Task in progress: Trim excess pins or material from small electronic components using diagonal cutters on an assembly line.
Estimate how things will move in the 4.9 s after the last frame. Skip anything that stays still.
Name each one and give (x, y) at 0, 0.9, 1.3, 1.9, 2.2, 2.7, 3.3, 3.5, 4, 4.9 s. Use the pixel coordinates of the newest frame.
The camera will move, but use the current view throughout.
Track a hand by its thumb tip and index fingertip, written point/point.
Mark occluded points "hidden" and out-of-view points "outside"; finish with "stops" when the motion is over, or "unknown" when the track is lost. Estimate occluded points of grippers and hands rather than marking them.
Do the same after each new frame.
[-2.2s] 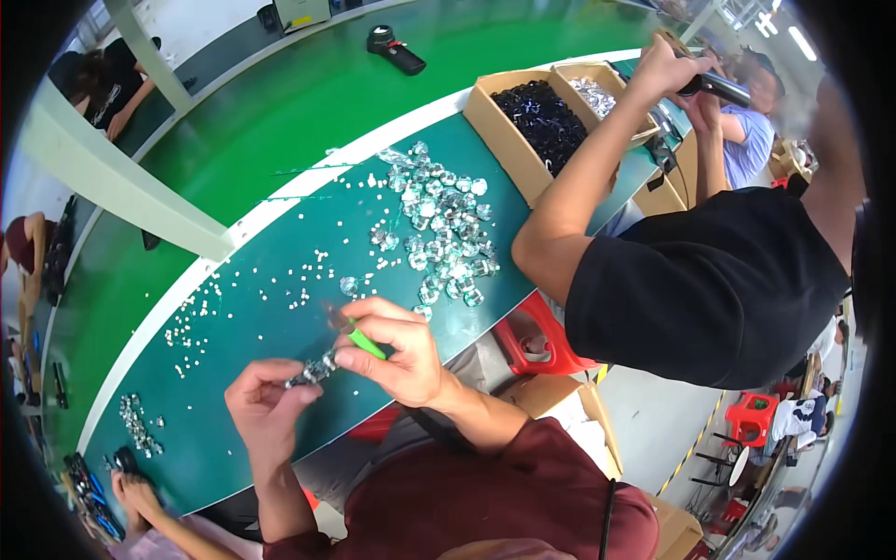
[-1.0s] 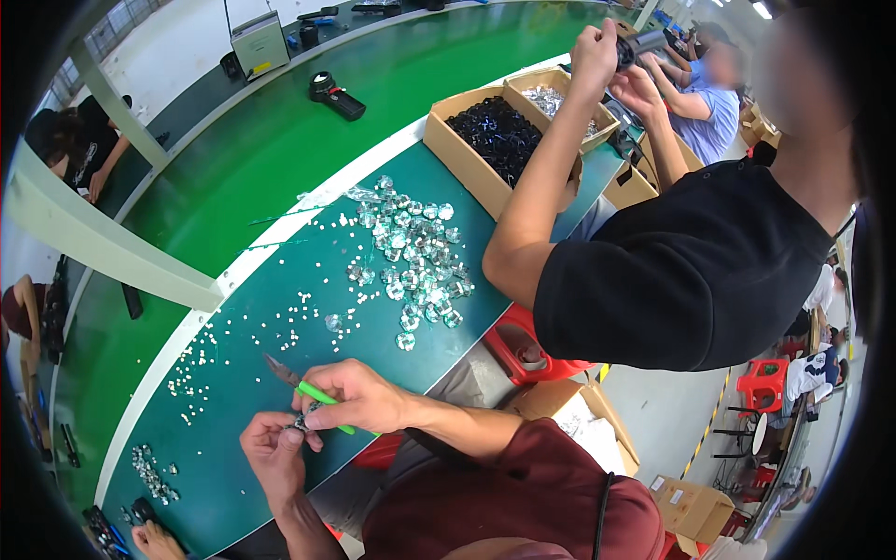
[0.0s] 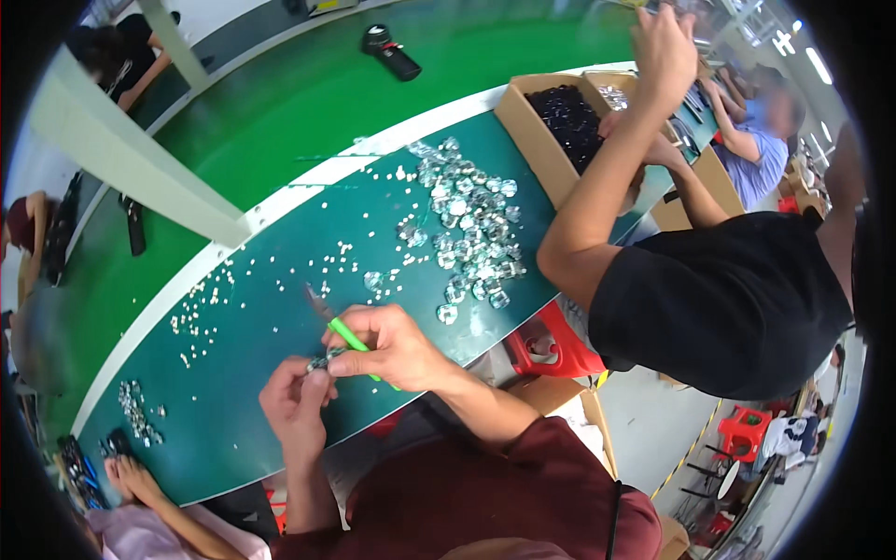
green-handled diagonal cutters: (332, 321) (320, 318) (311, 306) (334, 372) (326, 402) (331, 426) (333, 427) (322, 421) (287, 401) (322, 446)
small round circuit board: (318, 365) (304, 355) (290, 357) (324, 407) (321, 439) (310, 450) (323, 452) (323, 453) (254, 461) (269, 471)
small round circuit board: (333, 356) (314, 348) (310, 342) (319, 325) stops
left hand: (318, 369)/(321, 372) (309, 354)/(309, 359) (307, 351)/(300, 345) (337, 414)/(318, 398) (326, 447)/(307, 419) (320, 460)/(300, 436) (328, 459)/(312, 447) (332, 460)/(306, 441) (262, 477)/(245, 446) (271, 489)/(264, 454)
right hand: (332, 362)/(334, 351) (321, 357)/(332, 342) (321, 340)/(334, 327) (331, 411)/(324, 403) (327, 438)/(316, 429) (319, 452)/(316, 439) (325, 449)/(323, 439) (324, 450)/(322, 444) (295, 427)/(290, 415) (350, 450)/(329, 447)

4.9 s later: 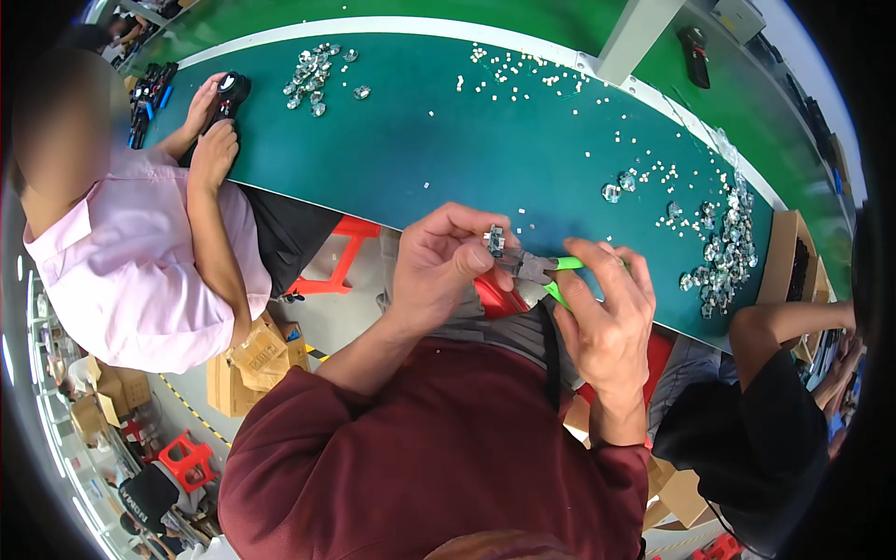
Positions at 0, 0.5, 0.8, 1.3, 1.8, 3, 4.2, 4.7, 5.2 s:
small round circuit board: (494, 241) (503, 243) (499, 251) (491, 257) (491, 258) (489, 259) (489, 261) hidden hidden
left hand: (483, 257)/(501, 223) (507, 274)/(514, 216) (504, 280)/(510, 231) (497, 280)/(501, 239) stops
right hand: (565, 298)/(566, 278) (566, 299)/(572, 284) (560, 307)/(573, 288) (562, 312)/(572, 287) (574, 307)/(577, 291) (577, 306)/(578, 288) (581, 321)/(581, 290) stops

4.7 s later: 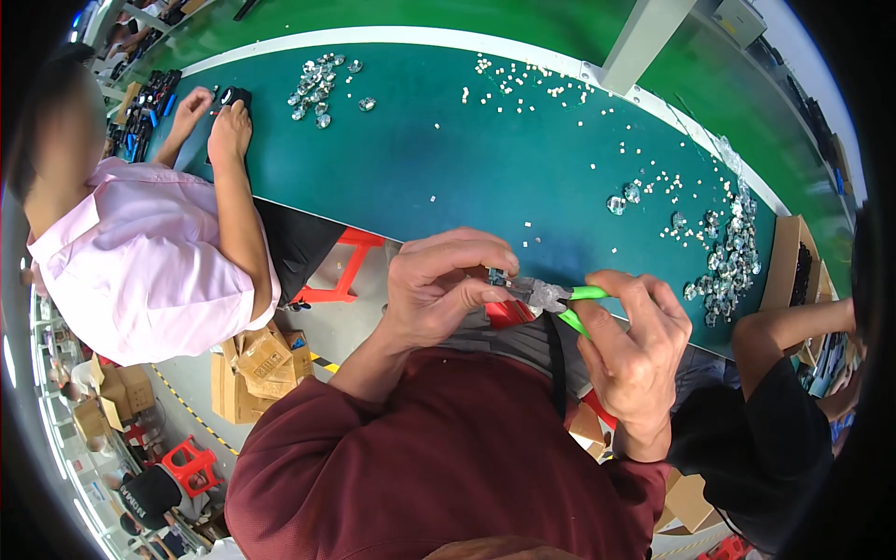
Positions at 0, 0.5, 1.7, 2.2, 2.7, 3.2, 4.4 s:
green-handled diagonal cutters: (563, 298) (563, 298) (717, 309) (623, 237) (617, 241) (614, 246) (688, 279)
small round circuit board: hidden hidden (442, 258) (408, 231) (389, 228) (412, 228) (368, 101)
right hand: (586, 334)/(588, 305) (587, 334)/(589, 305) (693, 330)/(706, 303) (630, 272)/(630, 250) (627, 270)/(625, 248) (621, 276)/(620, 255) (660, 293)/(671, 271)

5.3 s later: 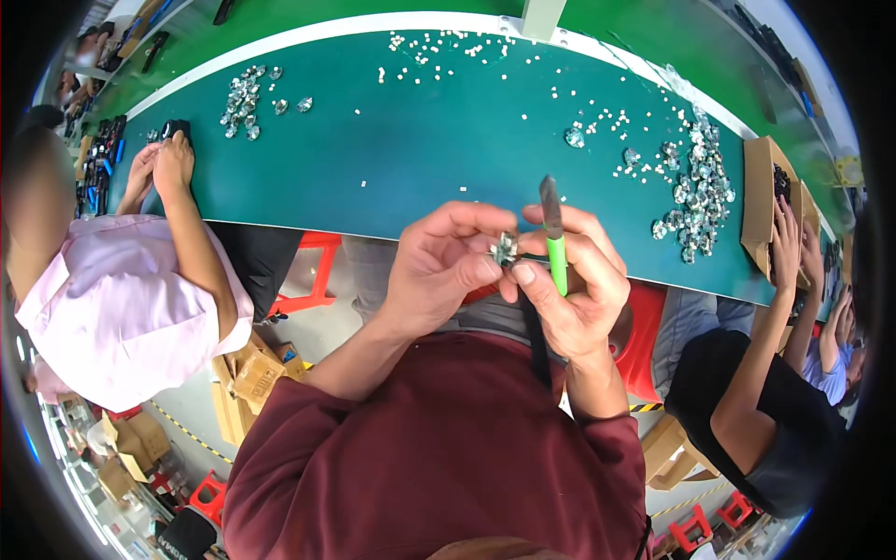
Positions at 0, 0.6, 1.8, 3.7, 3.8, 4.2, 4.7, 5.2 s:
green-handled diagonal cutters: (554, 237) (530, 260) (511, 281) (623, 210) (608, 210) (584, 216) (576, 218) (591, 232)
small round circuit board: (504, 249) (460, 230) (439, 257) hidden hidden hidden hidden hidden
small round circuit board: (574, 137) (574, 137) (574, 137) (567, 182) (570, 221) (556, 249) (552, 256) (547, 249)
left hand: (493, 270)/(506, 222) (436, 247)/(465, 203) (451, 289)/(452, 237) (557, 197)/(576, 173) (560, 235)/(582, 206) (554, 265)/(557, 226) (552, 276)/(557, 233) (535, 267)/(547, 225)
right hand: (518, 269)/(530, 244) (552, 301)/(538, 264) (539, 314)/(532, 285) (599, 242)/(607, 212) (580, 241)/(587, 214) (558, 263)/(558, 234) (560, 262)/(552, 242) (554, 258)/(562, 241)

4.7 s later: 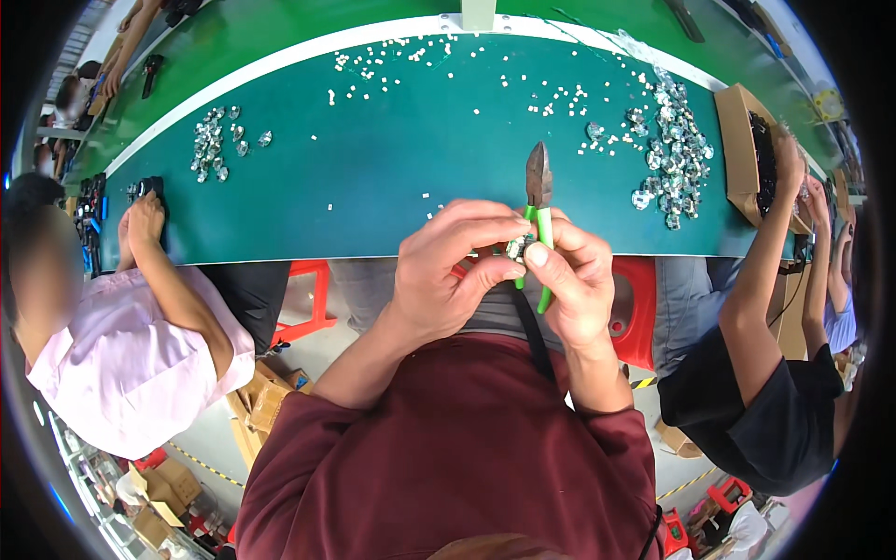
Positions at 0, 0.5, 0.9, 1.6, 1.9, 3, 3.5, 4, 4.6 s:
green-handled diagonal cutters: (539, 204) (557, 216) (565, 243) (523, 245) (509, 259) (499, 269) stops
small round circuit board: (518, 248) (510, 242) (513, 249) (448, 226) (425, 227) (423, 251) (421, 256) stops
left hand: (523, 269)/(520, 224) (503, 263)/(508, 217) (500, 254)/(515, 247) (435, 234)/(448, 197) (417, 249)/(425, 201) (437, 271)/(433, 229) (433, 273)/(431, 236) stops
right hand: (530, 252)/(518, 234) (522, 249)/(528, 231) (511, 263)/(533, 232) (507, 276)/(511, 250) (526, 295)/(514, 262) (520, 309)/(512, 270) (525, 303)/(513, 271) (521, 306)/(512, 273) (525, 303)/(518, 277)

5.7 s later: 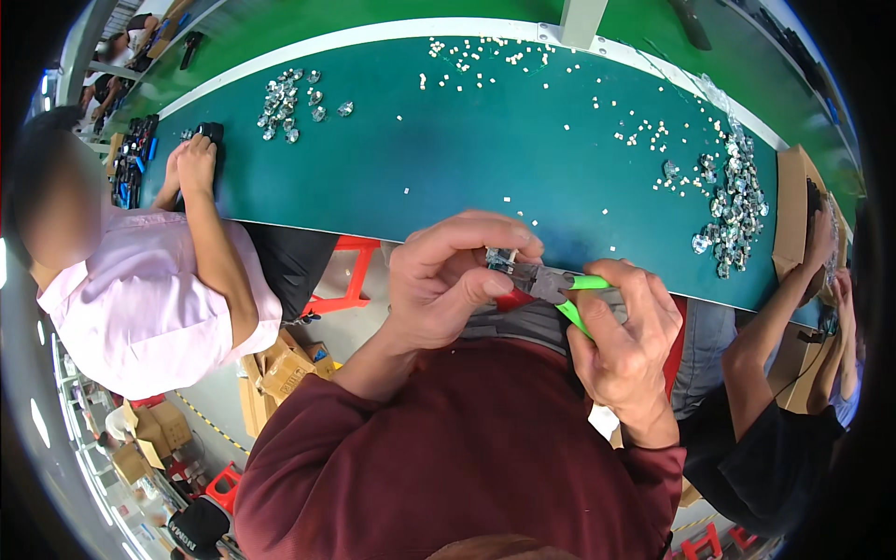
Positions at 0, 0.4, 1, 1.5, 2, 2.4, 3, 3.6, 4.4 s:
green-handled diagonal cutters: (566, 288) (555, 286) (551, 281) (550, 309) (548, 323) (547, 329) (532, 360) (534, 390) (536, 404)
small round circuit board: (500, 259) (487, 262) (486, 258) (483, 285) (484, 299) (482, 299) (467, 345) (474, 380) (476, 394)
left hand: (510, 292)/(520, 243) (503, 283)/(504, 246) (497, 274)/(502, 244) (497, 310)/(497, 257) (493, 327)/(501, 275) (454, 311)/(496, 267) (447, 339)/(481, 340) (461, 377)/(487, 374) (474, 407)/(494, 389)
right hand: (578, 317)/(580, 292) (579, 318)/(572, 290) (578, 317)/(569, 285) (567, 329)/(566, 310) (563, 344)/(563, 327) (565, 343)/(566, 330) (560, 356)/(565, 352) (557, 377)/(563, 374) (551, 388)/(557, 386)

